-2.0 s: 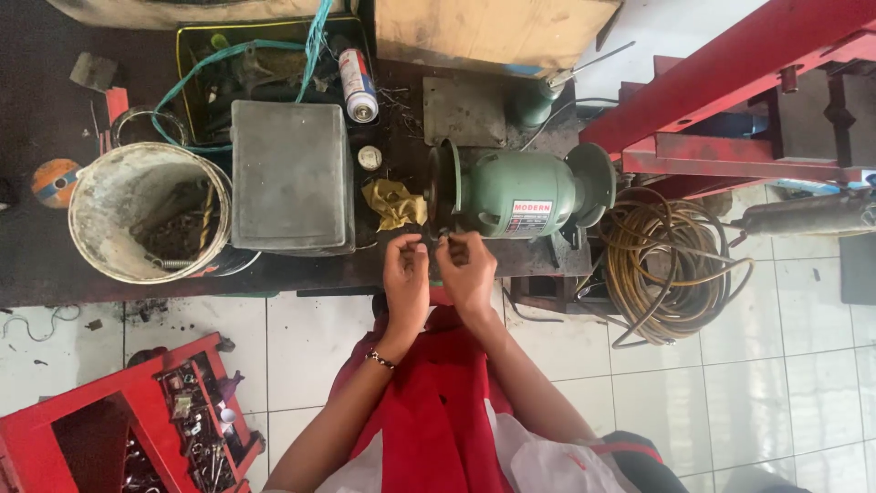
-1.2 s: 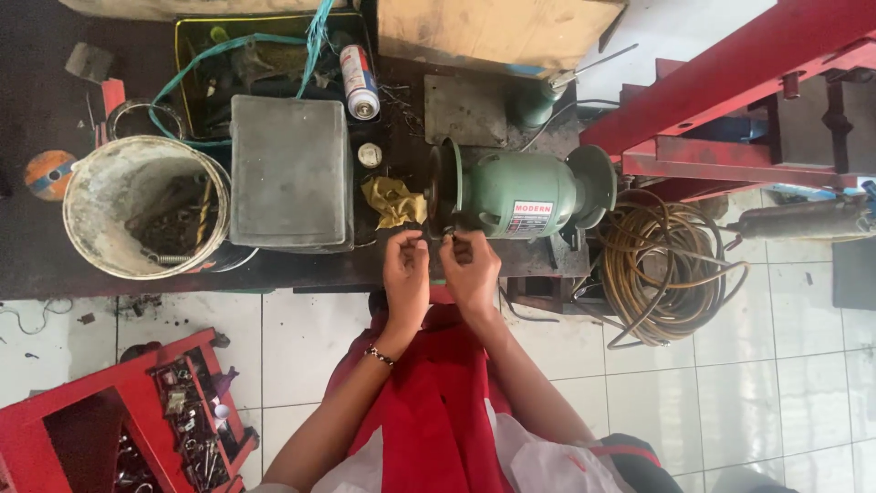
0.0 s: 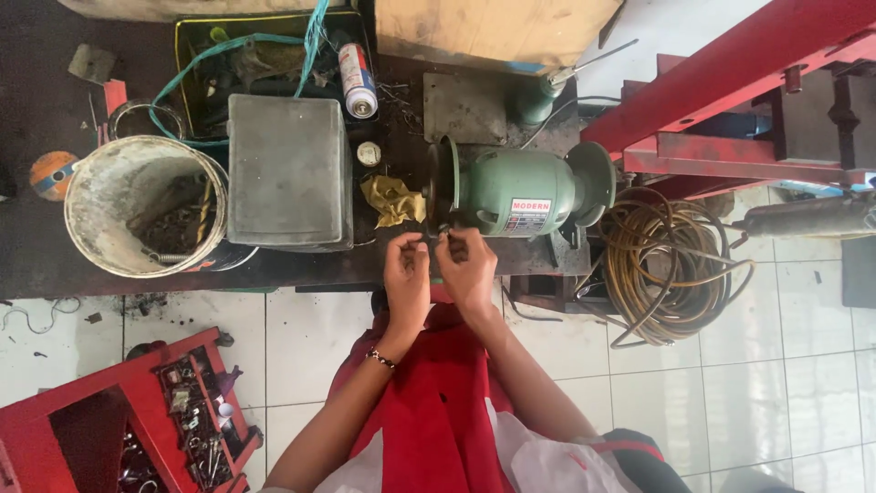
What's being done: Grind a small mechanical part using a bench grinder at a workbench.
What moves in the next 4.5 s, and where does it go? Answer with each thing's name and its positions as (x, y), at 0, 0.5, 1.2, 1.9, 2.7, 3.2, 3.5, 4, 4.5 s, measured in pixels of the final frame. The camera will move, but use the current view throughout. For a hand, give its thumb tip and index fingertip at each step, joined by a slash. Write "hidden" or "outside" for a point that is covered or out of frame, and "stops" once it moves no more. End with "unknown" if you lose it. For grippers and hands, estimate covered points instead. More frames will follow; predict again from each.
small metal part: (439, 233) (448, 239) (482, 282) (481, 286) (446, 281) (455, 288) (454, 284) (441, 279) (443, 281)
left hand: (423, 246)/(421, 238) (416, 247)/(414, 238) (475, 297)/(476, 270) (485, 305)/(481, 284) (440, 291)/(423, 257) (451, 300)/(454, 275) (451, 295)/(450, 277) (437, 287)/(437, 273) (433, 288)/(438, 271)
right hand: (442, 236)/(452, 234) (452, 244)/(457, 244) (499, 272)/(484, 278) (474, 280)/(449, 275) (463, 291)/(447, 285) (465, 297)/(455, 299) (460, 297)/(464, 275) (449, 293)/(449, 275) (449, 298)/(458, 275)

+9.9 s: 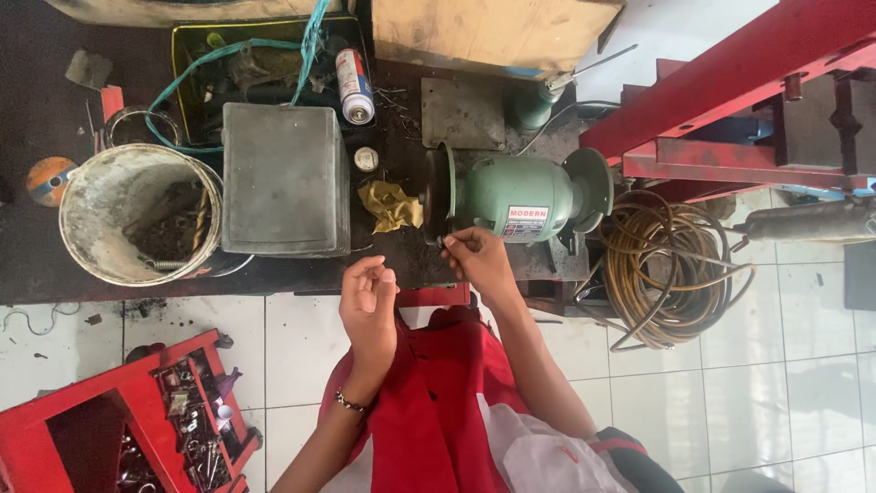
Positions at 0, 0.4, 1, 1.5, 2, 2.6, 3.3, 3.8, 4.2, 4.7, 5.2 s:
small metal part: (442, 241) (443, 241) (447, 240) (444, 239) (443, 240) (445, 241) (445, 238) (450, 237) (450, 232) (436, 273) (448, 304)
left hand: (391, 276)/(383, 260) (391, 276)/(383, 260) (390, 276)/(380, 260) (391, 276)/(383, 260) (391, 276)/(383, 260) (391, 276)/(383, 260) (390, 276)/(381, 260) (390, 277)/(381, 261) (391, 277)/(382, 262) (428, 285)/(425, 261) (439, 317)/(438, 293)
right hand: (448, 240)/(447, 242) (450, 239)/(450, 243) (456, 232)/(455, 236) (452, 232)/(450, 239) (451, 233)/(450, 241) (453, 235)/(451, 242) (454, 232)/(451, 239) (457, 231)/(455, 237) (459, 225)/(454, 231) (447, 283)/(447, 268) (459, 311)/(463, 284)

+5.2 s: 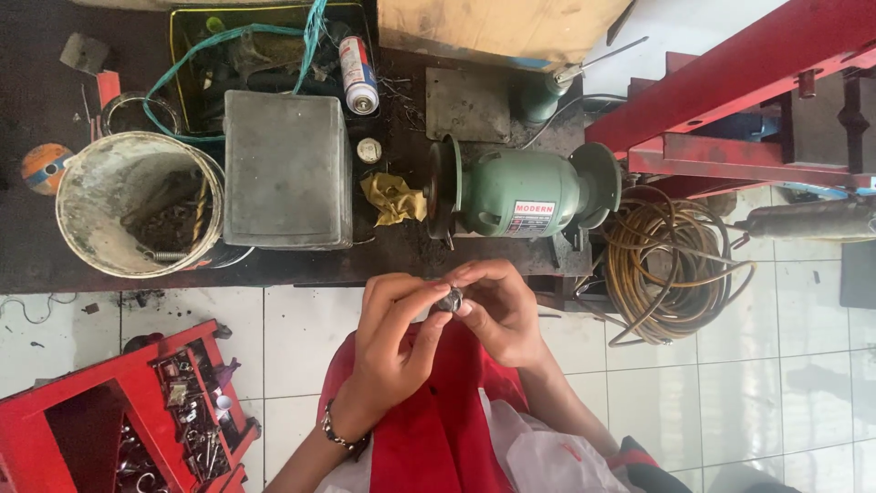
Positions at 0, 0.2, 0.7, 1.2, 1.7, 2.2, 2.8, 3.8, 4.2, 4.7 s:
small metal part: (450, 299) (453, 303) (458, 307) (463, 311) (465, 305) (460, 284) (450, 256) (446, 249) stops
left hand: (441, 311)/(441, 287) (441, 313)/(443, 293) (453, 323)/(445, 291) (456, 321)/(446, 293) (462, 321)/(457, 288) (455, 294)/(454, 273) (426, 284)/(415, 255) (422, 285)/(414, 259) (422, 285)/(414, 261) (434, 261)/(433, 252)
right hand: (461, 305)/(465, 278) (459, 310)/(458, 284) (469, 316)/(468, 296) (472, 318)/(467, 292) (477, 316)/(468, 290) (469, 296)/(470, 279) (461, 258)/(455, 255) (455, 248)/(452, 250) stops

